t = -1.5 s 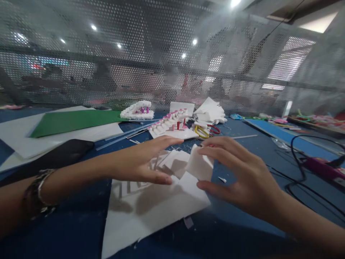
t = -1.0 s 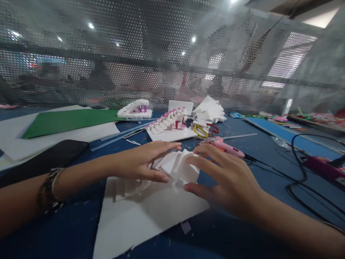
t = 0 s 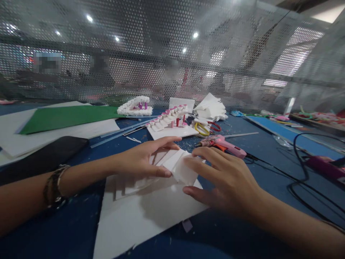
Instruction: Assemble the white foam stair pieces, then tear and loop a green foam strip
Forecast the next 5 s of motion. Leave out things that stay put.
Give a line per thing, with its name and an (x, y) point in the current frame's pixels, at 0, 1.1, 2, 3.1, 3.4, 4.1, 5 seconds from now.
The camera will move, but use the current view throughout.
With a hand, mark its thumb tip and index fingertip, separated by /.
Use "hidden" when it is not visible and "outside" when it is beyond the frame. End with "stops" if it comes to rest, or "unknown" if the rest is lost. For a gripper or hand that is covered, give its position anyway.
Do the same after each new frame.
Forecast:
white foam stair model on a square base: (154, 189) (154, 191) (156, 186) (163, 170) (151, 159) (144, 174) (141, 177)
pink and white stair model with red pillars: (171, 123) (171, 123) (171, 123) (171, 123) (171, 123) (171, 123) (165, 113)
left hand: (172, 176)/(180, 140) (173, 175)/(182, 139) (174, 166)/(178, 134) (132, 181)/(137, 138) (131, 170)/(130, 145) (109, 177)/(128, 155) (116, 176)/(129, 155)
right hand: (184, 186)/(185, 166) (192, 169)/(184, 166) (194, 157)/(186, 159) (207, 175)/(199, 154) (199, 156)/(188, 139) (194, 102)/(187, 100) (174, 103)/(173, 99)

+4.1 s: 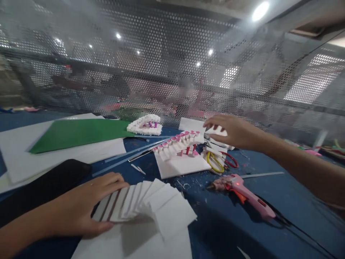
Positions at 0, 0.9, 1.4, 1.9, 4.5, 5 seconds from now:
white foam stair model on a square base: (143, 219) (139, 226) (141, 240) (142, 243) (126, 163) (129, 163)
pink and white stair model with red pillars: (182, 153) (175, 141) (183, 132) (177, 137) (181, 138) (181, 138)
green foam sheet: (81, 134) (81, 134) (81, 134) (81, 134) hidden outside
left hand: (103, 220)/(129, 190) (111, 223)/(129, 191) (108, 235)/(134, 202) (107, 239)/(135, 203) unknown
right hand: (209, 137)/(201, 133) (185, 130)/(185, 124) (193, 127)/(193, 120) (184, 135)/(183, 128) (138, 163)/(134, 152) (249, 179)/(244, 170)

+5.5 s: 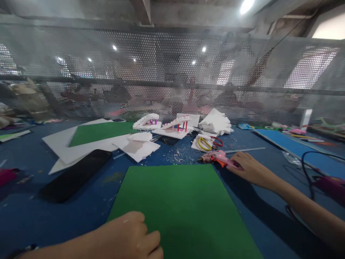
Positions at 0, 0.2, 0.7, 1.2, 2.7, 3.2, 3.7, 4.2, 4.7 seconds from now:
green foam sheet: (184, 206) (181, 206) (178, 204) (171, 197) (163, 185) (164, 186) (164, 186) (165, 184) (167, 185)
pink hot glue gun: (221, 158) (223, 157) (244, 155) (247, 157) stops
right hand: (227, 168)/(231, 170) (230, 163)/(232, 168) (252, 160)/(255, 167) outside/(205, 254) (191, 186)/(196, 189) (191, 186)/(198, 191) (191, 184)/(199, 189) (191, 185)/(199, 190) (194, 187)/(201, 195)

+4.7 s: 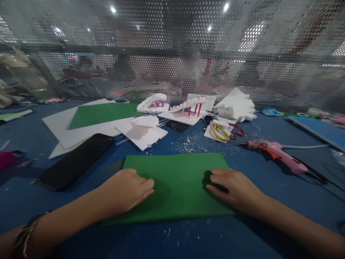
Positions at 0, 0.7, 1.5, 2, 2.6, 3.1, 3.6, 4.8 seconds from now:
green foam sheet: (176, 186) (179, 188) (180, 190) (178, 189) (178, 190) (179, 195) (179, 195) (173, 194)
left hand: (150, 186)/(140, 195) (161, 199)/(155, 204) (155, 199)/(163, 196) (148, 205)/(167, 198) (153, 206)/(169, 197) (153, 200)/(140, 216) (150, 205)/(135, 217) outside/(194, 240)
right hand: (206, 183)/(214, 191) (207, 193)/(217, 199) (213, 197)/(221, 205) (213, 194)/(224, 205) (216, 198)/(231, 212) (222, 202)/(247, 220) (221, 205)/(237, 217) (219, 235)/(204, 204)

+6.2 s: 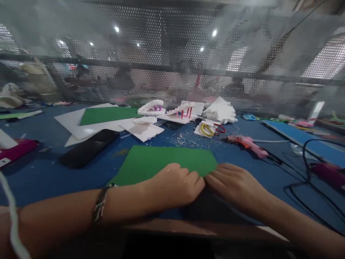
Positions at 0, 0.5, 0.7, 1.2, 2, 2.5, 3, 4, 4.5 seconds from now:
green foam sheet: (167, 162) (196, 158) (192, 149) (198, 147) (164, 130) (159, 147) (180, 141) (180, 126) (176, 138)
left hand: (193, 186)/(191, 187) (190, 142)/(174, 145) (146, 123)/(135, 128) (202, 143)/(185, 135) (152, 102)/(151, 110) (173, 107)/(165, 115) (162, 102)/(155, 114) (177, 113)/(170, 116) (174, 110)/(169, 121)
right hand: (210, 180)/(213, 190) (234, 159)/(234, 165) (251, 156)/(247, 164) unknown

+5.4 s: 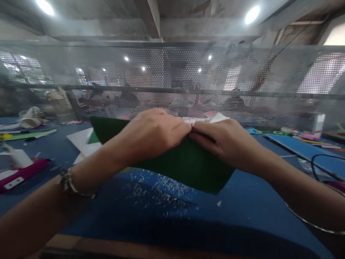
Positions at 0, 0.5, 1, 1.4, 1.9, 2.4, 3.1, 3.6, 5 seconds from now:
green foam sheet: (172, 160) (196, 164) (211, 151) (218, 199) (202, 181) (183, 178) (179, 181) (172, 182) (173, 177)
left hand: (180, 127)/(176, 131) (157, 133)/(148, 143) (107, 120)/(105, 129) (172, 127)/(178, 117) (186, 111)/(188, 116) (186, 116)/(186, 122) (185, 108)/(181, 121) (187, 109)/(185, 121) (178, 104)/(166, 115)
right hand: (193, 134)/(197, 139) (212, 136)/(225, 149) (246, 129)/(250, 140) (227, 124)/(227, 134) (224, 124)/(217, 135) (196, 118)/(204, 122) (183, 106)/(188, 120) (183, 111)/(189, 125) (189, 118)/(191, 126)

